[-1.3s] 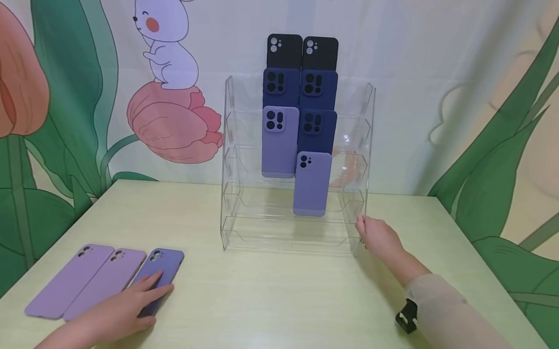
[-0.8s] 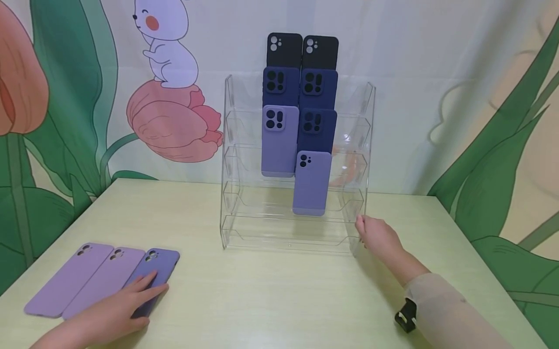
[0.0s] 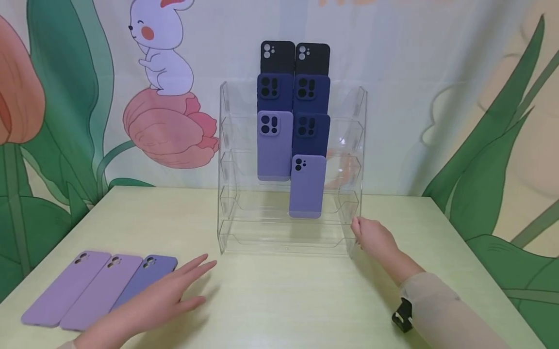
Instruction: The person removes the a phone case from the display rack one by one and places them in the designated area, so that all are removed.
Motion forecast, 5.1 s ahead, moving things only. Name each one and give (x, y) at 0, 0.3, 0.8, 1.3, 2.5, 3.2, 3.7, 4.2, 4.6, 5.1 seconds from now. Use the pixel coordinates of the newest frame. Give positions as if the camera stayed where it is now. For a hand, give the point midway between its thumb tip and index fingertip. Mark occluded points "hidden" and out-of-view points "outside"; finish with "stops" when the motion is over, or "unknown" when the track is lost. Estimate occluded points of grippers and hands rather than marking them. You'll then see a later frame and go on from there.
purple dual-camera phone case: (307, 186) (307, 186) (307, 186) (307, 186) (307, 186) (312, 186) (304, 190) (291, 216) (286, 226) (277, 238)
left hand: (217, 271) (241, 249) (262, 221) (272, 208) (287, 186) (297, 189) (290, 195) (279, 217) (273, 226) (264, 237)

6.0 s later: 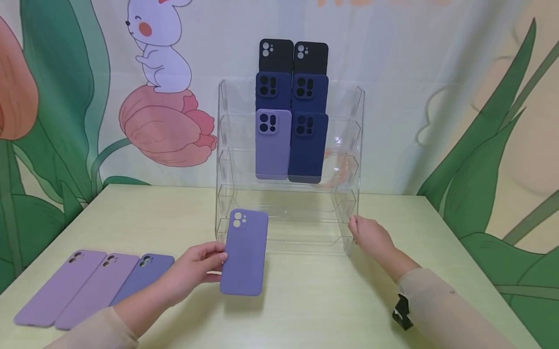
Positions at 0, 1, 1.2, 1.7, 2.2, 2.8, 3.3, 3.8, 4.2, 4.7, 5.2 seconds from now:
purple dual-camera phone case: (245, 252) (215, 267) (210, 272) (201, 283) (193, 295) (193, 296) (188, 295) (178, 294) stops
left hand: (236, 249) (209, 259) (203, 263) (195, 273) (194, 278) (211, 306) (200, 311) (191, 310) (210, 288) (238, 237) (240, 209)

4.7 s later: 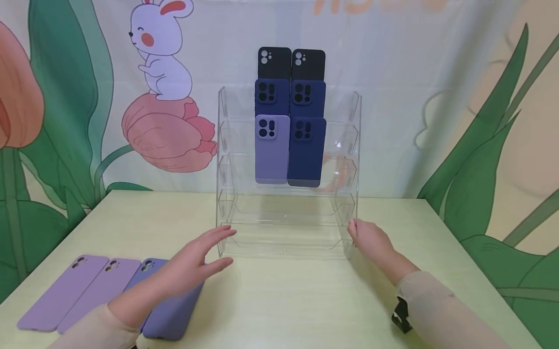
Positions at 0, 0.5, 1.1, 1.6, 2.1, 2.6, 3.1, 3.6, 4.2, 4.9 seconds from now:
purple phone case with large camera cutouts: (272, 149) (272, 149) (272, 149) (272, 149) (272, 149) (273, 149) (269, 150) (260, 142) (262, 173) (261, 208)
left hand: (238, 240) (240, 213) (251, 185) (251, 171) (256, 161) (258, 160) (259, 160) (254, 158) (254, 186) (249, 216)

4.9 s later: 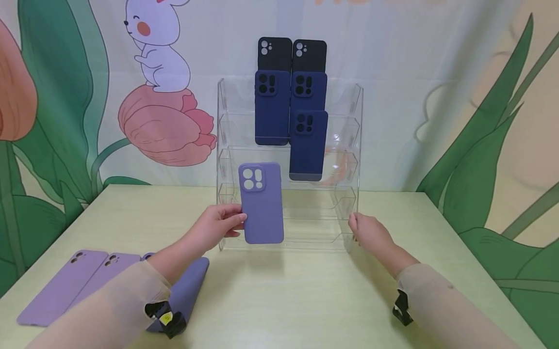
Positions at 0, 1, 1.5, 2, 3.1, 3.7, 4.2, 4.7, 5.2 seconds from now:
purple phone case with large camera cutouts: (262, 203) (250, 261) (240, 292) (231, 304) (224, 300) (217, 297) stops
left hand: (250, 211) (237, 260) (230, 287) (222, 296) (238, 308) (234, 289) (224, 194) (227, 194) (228, 214)

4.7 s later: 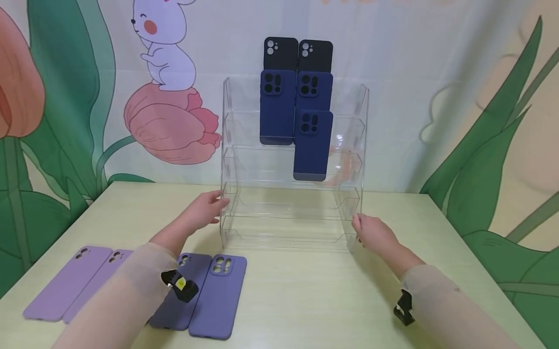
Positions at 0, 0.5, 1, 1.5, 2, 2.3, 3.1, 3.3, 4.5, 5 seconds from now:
navy blue phone case: (313, 145) (313, 145) (313, 145) (313, 145) (313, 145) (313, 145) (314, 148) (322, 137) (325, 177) (320, 204)
left hand: (231, 193) (232, 213) stops
right hand: (350, 220) (349, 220) (354, 191) (339, 164) (336, 149) (328, 150) (322, 155) (326, 149) (330, 182) (328, 208)

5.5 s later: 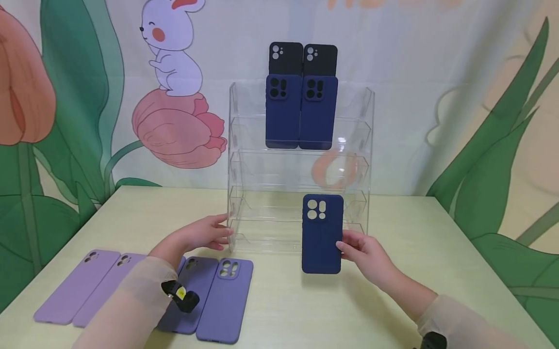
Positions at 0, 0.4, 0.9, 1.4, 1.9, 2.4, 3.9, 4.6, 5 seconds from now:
navy blue phone case: (322, 234) (316, 247) (304, 271) (293, 294) (285, 303) (266, 302) (264, 299) stops
right hand: (331, 233) (325, 244) (314, 264) (303, 286) (297, 277) (279, 277) (273, 276) (276, 265) (295, 211)

